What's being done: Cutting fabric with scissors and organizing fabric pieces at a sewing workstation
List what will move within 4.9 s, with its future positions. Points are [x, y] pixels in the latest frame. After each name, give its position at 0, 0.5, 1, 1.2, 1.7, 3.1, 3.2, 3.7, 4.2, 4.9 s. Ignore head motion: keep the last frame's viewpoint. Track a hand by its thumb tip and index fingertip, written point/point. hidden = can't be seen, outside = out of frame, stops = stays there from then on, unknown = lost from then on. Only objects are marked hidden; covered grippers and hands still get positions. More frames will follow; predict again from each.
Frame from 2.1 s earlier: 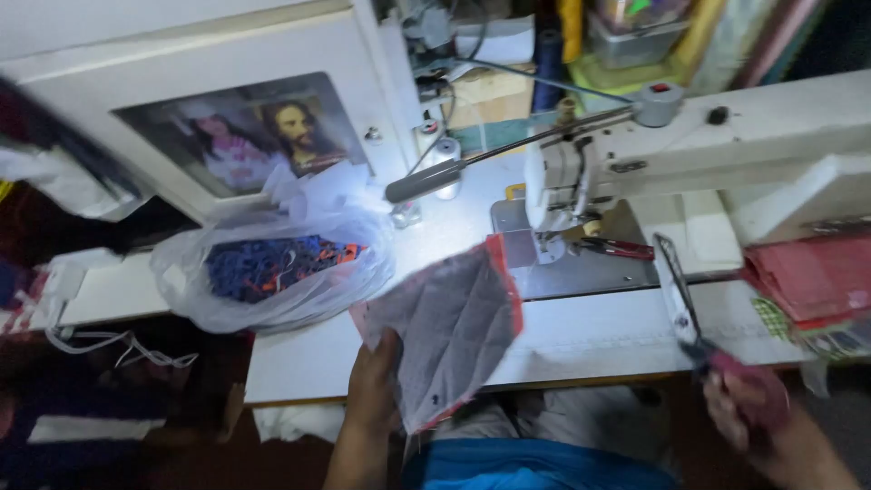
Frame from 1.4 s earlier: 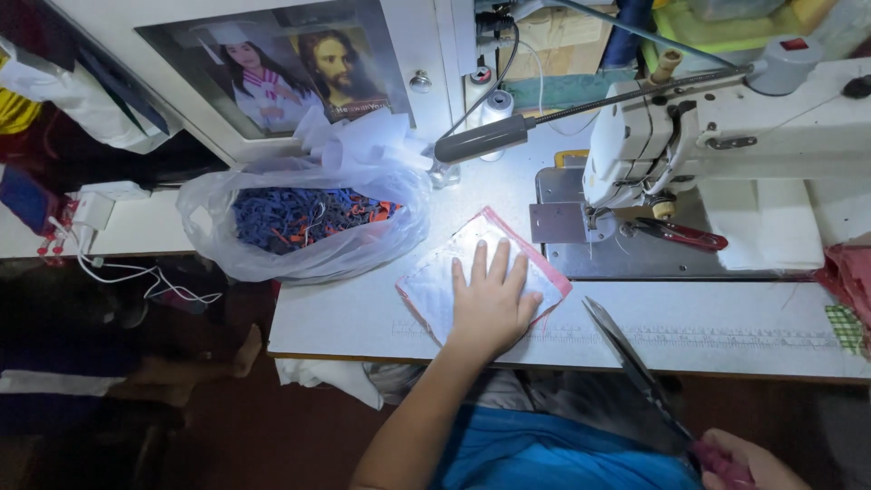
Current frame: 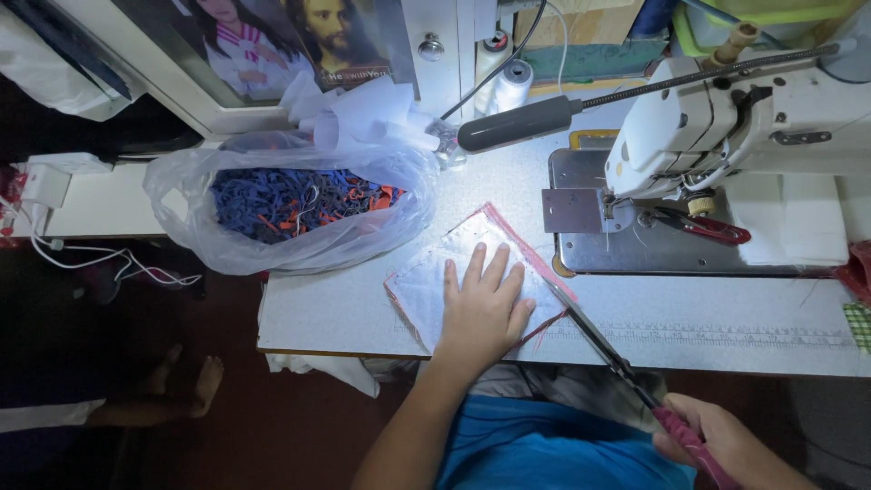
large scissors with pink-wrapped handles: [621, 367] [619, 369] [617, 373] [610, 363] [606, 364] [598, 354] [598, 354] [603, 351] [586, 328] [587, 329]
quilted white and grey fabric square: [478, 286] [477, 287] [478, 291] [486, 300] [484, 306] [482, 326] stops
left hand: [530, 304]/[520, 272] [530, 305]/[520, 272] [531, 310]/[522, 276] [540, 320]/[531, 285] [538, 329]/[528, 293] [520, 332]/[507, 288] [522, 333]/[504, 287] [523, 332]/[504, 281] [521, 328]/[498, 274] [522, 329]/[498, 274]
right hand: [648, 441]/[652, 436] [646, 429]/[647, 443] [642, 431]/[640, 439] [634, 426]/[628, 432] [625, 421]/[623, 433] [611, 401]/[612, 413] [611, 404]/[617, 418] [618, 402]/[637, 416] [595, 366]/[599, 374] [597, 371]/[608, 385]

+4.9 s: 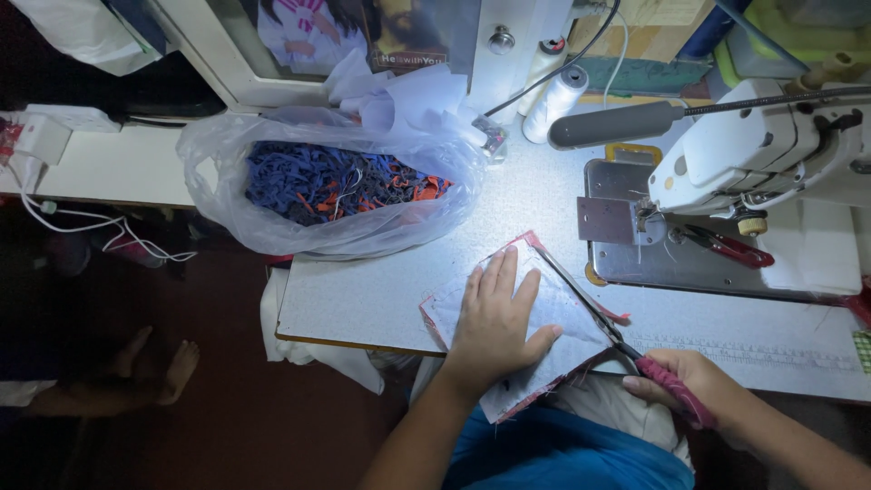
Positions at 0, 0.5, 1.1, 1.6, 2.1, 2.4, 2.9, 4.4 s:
large scissors with pink-wrapped handles: [614, 336] [609, 324] [608, 324] [627, 314] [688, 359] [675, 357] [671, 364] [649, 413]
quilted white and grey fabric square: [516, 324] [513, 324] [512, 325] [490, 311] [484, 302] [484, 302] [484, 302] [506, 284]
red fabric strip: [577, 283] [577, 283] [577, 283] [577, 283] [603, 275] [557, 227] hidden [361, 212]
left hand: [559, 331]/[537, 274] [556, 330]/[534, 271] [556, 330]/[534, 271] [535, 305]/[521, 251] [568, 260]/[561, 248] [543, 219]/[546, 217] [355, 221]/[363, 225] [555, 313]/[557, 270]
right hand: [624, 378]/[632, 392] [609, 349]/[610, 364] [603, 356]/[608, 363] [659, 357]/[668, 370] [707, 417]/[703, 424] [691, 407]/[679, 386] [678, 427]/[677, 419] outside/[658, 465]

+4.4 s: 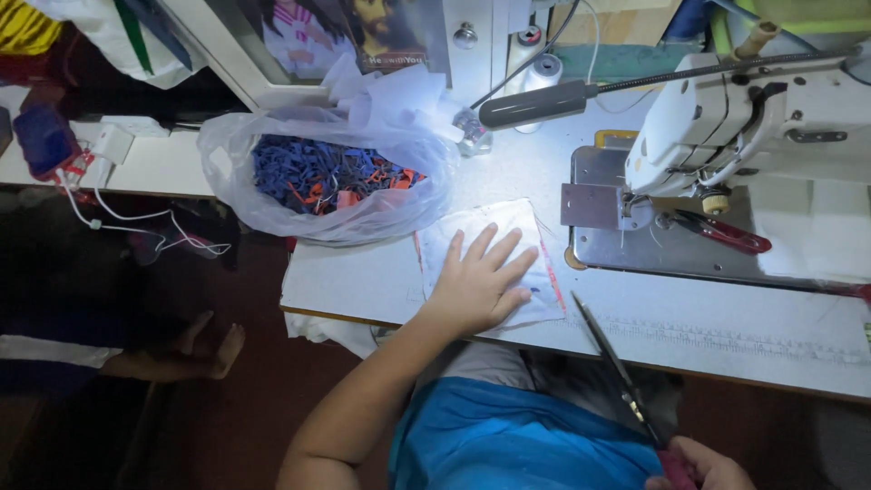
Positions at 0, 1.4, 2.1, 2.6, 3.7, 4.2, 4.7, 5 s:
large scissors with pink-wrapped handles: [633, 400] [619, 371] [618, 371] [619, 373] [598, 360] [597, 359] [596, 354] [597, 350]
quilted white and grey fabric square: [489, 268] [489, 277] [488, 280] [490, 283] [490, 297] [489, 298] [491, 303] [492, 307]
left hand: [528, 294]/[533, 254] [531, 286]/[526, 242] [531, 290]/[524, 243] [532, 295]/[529, 251] [532, 313]/[527, 264] [533, 315]/[519, 256] [535, 321]/[520, 258] [534, 324]/[517, 260]
right hand: [642, 477]/[640, 452] [643, 433]/[627, 436] [631, 427]/[624, 436] [631, 435]/[635, 445] [618, 416]/[609, 432] [606, 419]/[609, 436] [607, 407]/[607, 419] [612, 400]/[607, 412]

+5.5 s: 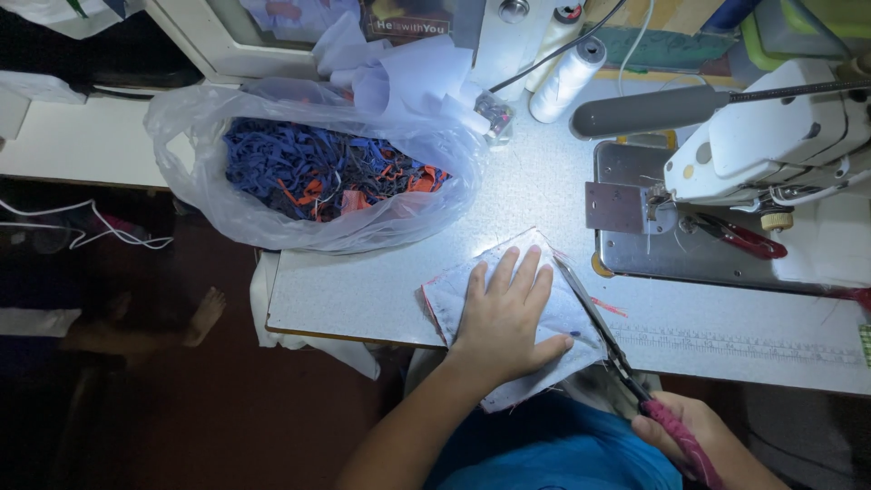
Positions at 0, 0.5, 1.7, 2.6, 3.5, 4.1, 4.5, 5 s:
large scissors with pink-wrapped handles: [618, 359] [617, 361] [608, 339] [599, 321] [597, 324] [589, 315] [586, 309] [592, 303]
right hand: [630, 414]/[632, 432] [621, 419]/[623, 434] [617, 386]/[622, 404] [608, 365]/[611, 382] [600, 364]/[604, 379] [595, 362]/[600, 376] [592, 351]/[597, 370] [601, 343]/[608, 363]

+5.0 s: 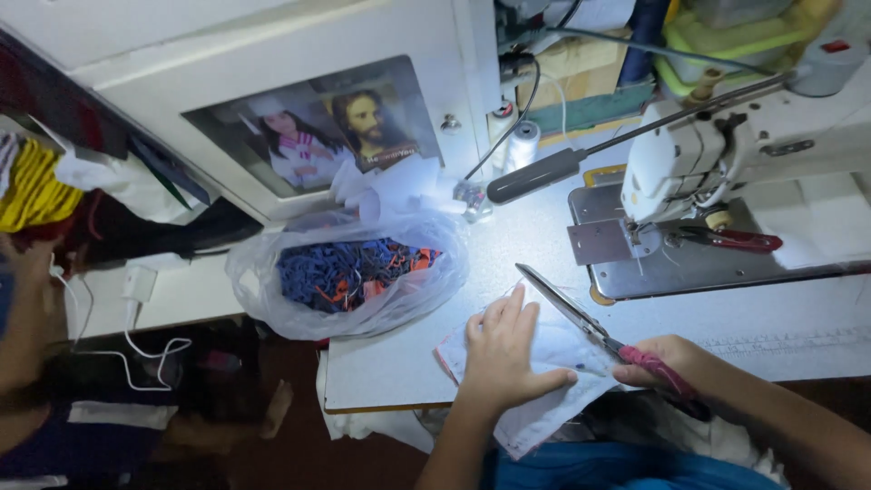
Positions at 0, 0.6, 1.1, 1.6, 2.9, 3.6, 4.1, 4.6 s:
large scissors with pink-wrapped handles: [597, 335] [658, 338] [695, 351] [734, 363] [743, 339] [737, 331] [733, 334] [716, 373]
quilted white and grey fabric square: [525, 367] [515, 358] [515, 358] [515, 358] [515, 358] [517, 355] [536, 322] [531, 329]
thin pink and white fabric strip: hidden [595, 334] [558, 258] [388, 256] stops
left hand: [576, 372]/[537, 311] [578, 309]/[563, 285] [518, 263]/[521, 265] [356, 272]/[342, 280] [347, 264]/[357, 264] [523, 357]/[533, 358] [545, 334]/[538, 311] [574, 343]/[580, 309]
right hand: [613, 370]/[633, 391] [698, 390]/[689, 405] [739, 413]/[724, 391] [741, 424]/[742, 417] [758, 410]/[794, 411] [771, 409]/[792, 393] [761, 398]/[807, 405] [746, 449]/[747, 432]

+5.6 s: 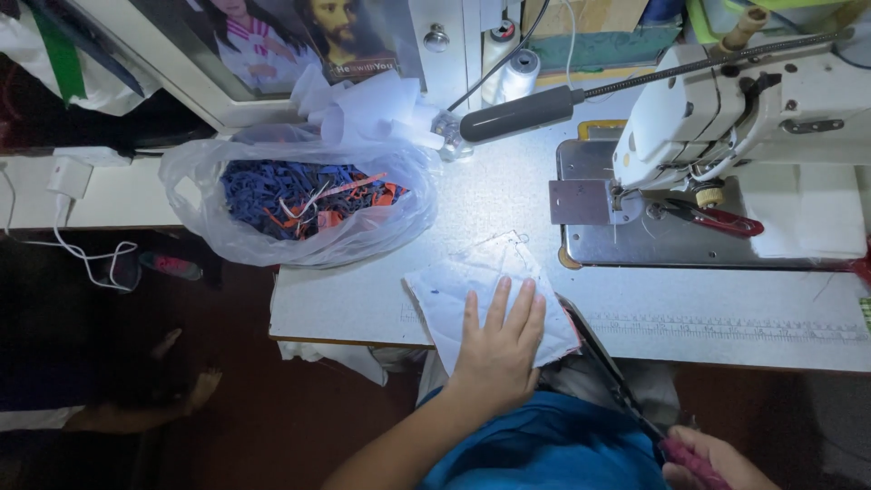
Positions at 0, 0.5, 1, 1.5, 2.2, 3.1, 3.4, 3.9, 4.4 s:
large scissors with pink-wrapped handles: [622, 392] [602, 370] [600, 368] [603, 372] [599, 371] [594, 370] [594, 369] [592, 367] [586, 360]
quilted white and grey fabric square: [491, 308] [491, 318] [491, 321] [492, 321] [493, 323] [496, 333] stops
left hand: [536, 363]/[543, 300] [541, 375]/[548, 314] [547, 380]/[550, 319] [546, 379]/[550, 319] [547, 382]/[549, 323] [546, 395]/[550, 333] stops
right hand: [653, 454]/[643, 454] [634, 428]/[619, 434] [615, 434]/[615, 441] [613, 431]/[623, 444] [611, 437]/[613, 444] [599, 420]/[606, 436] [594, 420]/[604, 436] [594, 406]/[597, 422] [584, 397]/[592, 418]

